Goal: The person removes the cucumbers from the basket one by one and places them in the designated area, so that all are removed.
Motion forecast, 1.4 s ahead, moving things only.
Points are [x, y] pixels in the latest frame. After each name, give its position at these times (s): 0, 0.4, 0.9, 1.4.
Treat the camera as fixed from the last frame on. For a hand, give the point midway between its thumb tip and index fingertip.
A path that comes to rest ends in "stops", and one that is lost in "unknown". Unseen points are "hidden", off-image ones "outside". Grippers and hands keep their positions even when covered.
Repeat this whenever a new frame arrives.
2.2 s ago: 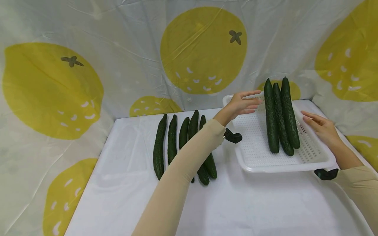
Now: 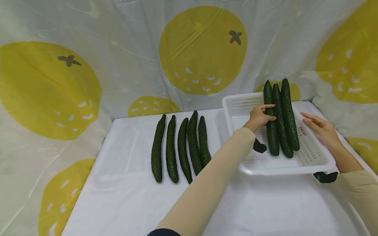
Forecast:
dark green cucumber: [271, 118] [271, 115] [269, 110] [266, 108]
left hand: [274, 111] [273, 107] [270, 100] [265, 95]

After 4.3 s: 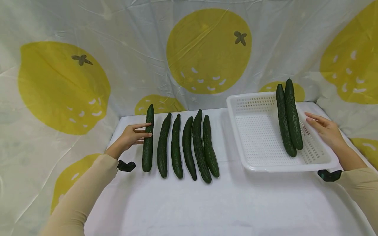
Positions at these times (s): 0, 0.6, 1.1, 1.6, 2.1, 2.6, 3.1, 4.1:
dark green cucumber: [148, 138] [150, 144] [151, 144] stops
left hand: [146, 129] [147, 134] [150, 136] [151, 137] [149, 132] [165, 113] [199, 104] [255, 100]

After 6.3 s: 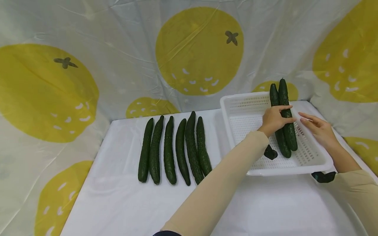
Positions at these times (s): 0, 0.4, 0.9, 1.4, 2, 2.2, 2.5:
bumpy dark green cucumber: [286, 115] [286, 115] [286, 114] [284, 105] [278, 101] [272, 100] [256, 100]
left hand: [293, 112] [292, 112] [288, 110] [285, 100] [277, 96] [271, 94] [254, 94]

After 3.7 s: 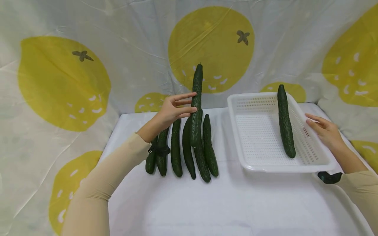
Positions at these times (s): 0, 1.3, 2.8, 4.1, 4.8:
bumpy dark green cucumber: [196, 106] [145, 123] [142, 139] [141, 143] [143, 148]
left hand: [191, 101] [139, 122] [137, 137] [139, 142] [138, 132]

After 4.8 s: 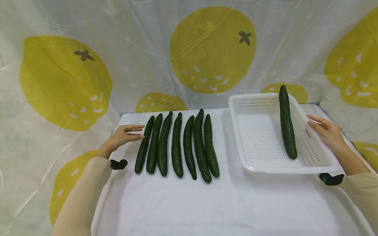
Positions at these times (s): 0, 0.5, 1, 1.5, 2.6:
left hand: [139, 132] [152, 116] [179, 103] [217, 98] [266, 99]

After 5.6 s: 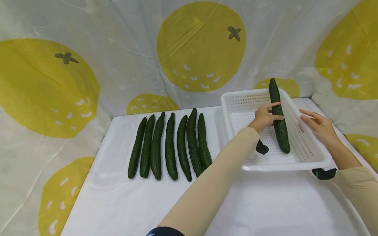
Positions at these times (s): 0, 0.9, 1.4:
dark green cucumber: [278, 116] [282, 105] [272, 97]
left hand: [280, 110] [283, 95] [271, 85]

